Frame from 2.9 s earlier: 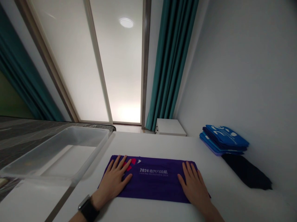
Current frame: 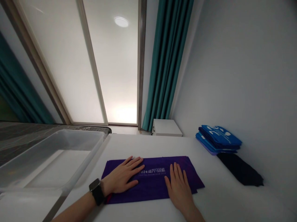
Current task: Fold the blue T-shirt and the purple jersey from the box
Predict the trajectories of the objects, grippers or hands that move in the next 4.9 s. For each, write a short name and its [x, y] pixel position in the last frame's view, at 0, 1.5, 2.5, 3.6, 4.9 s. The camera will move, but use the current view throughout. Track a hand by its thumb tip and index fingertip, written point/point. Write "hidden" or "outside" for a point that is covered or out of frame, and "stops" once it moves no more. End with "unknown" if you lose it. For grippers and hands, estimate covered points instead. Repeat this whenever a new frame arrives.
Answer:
purple jersey: [152, 179] [145, 178] [153, 178] [155, 175] [158, 183]
left hand: [137, 180]/[145, 165] [138, 179]/[147, 167] [145, 184]/[151, 169] [144, 161]/[149, 153] outside
right hand: [164, 176]/[171, 165] [153, 168]/[158, 157] [150, 177]/[151, 162] [148, 201]/[144, 180] outside

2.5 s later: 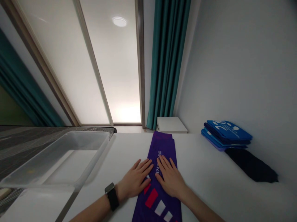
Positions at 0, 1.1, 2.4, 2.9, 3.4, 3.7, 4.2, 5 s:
purple jersey: [158, 175] [161, 171] [164, 179] [163, 170] [163, 169] [162, 162] [160, 158] [160, 164]
left hand: [151, 180]/[156, 166] [149, 158]/[154, 151] outside/[168, 219] [154, 183]/[156, 189] [154, 187]/[153, 193] [152, 163]/[154, 169] [150, 165]/[147, 152] [150, 179]/[154, 176]
right hand: [155, 174]/[156, 159] [154, 197]/[149, 177] outside/[162, 217] [168, 178]/[167, 179] [181, 188]/[173, 175] [178, 165]/[172, 155] [170, 157]/[166, 149] [178, 177]/[166, 168]

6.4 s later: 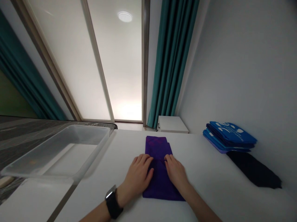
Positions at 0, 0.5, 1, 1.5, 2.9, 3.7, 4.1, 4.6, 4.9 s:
purple jersey: [160, 168] [161, 168] [159, 168] [161, 169] [159, 183] [161, 183] [162, 183] [163, 184] [163, 175]
left hand: [152, 169]/[154, 160] [162, 189]/[161, 167] [151, 166]/[154, 156] [148, 162]/[152, 157] [152, 209]/[160, 185] outside/[157, 210] [144, 221]/[159, 210] [149, 184]/[148, 193] [149, 172]/[151, 162]
right hand: [167, 160]/[166, 162] [169, 162]/[164, 155] [160, 175]/[161, 161] [169, 159]/[167, 161] [163, 195]/[158, 177] [178, 221]/[168, 220] outside [178, 205]/[172, 185] [175, 172]/[170, 168]

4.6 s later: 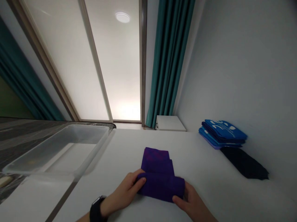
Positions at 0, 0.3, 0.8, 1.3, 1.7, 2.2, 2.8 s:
purple jersey: [160, 177] [159, 169] [158, 164] [158, 165] [158, 165] [159, 162] [159, 161]
left hand: [147, 177]/[146, 185] [147, 166]/[149, 158] [146, 173]/[148, 166] [142, 165]/[143, 164] [153, 151]/[154, 148] [150, 145]/[151, 147] [148, 140]/[150, 143]
right hand: [173, 195]/[168, 179] [171, 167]/[167, 163] [162, 149]/[161, 149] [159, 150]/[157, 148] [161, 148]/[157, 145] [165, 148]/[165, 141] [166, 148]/[164, 142]

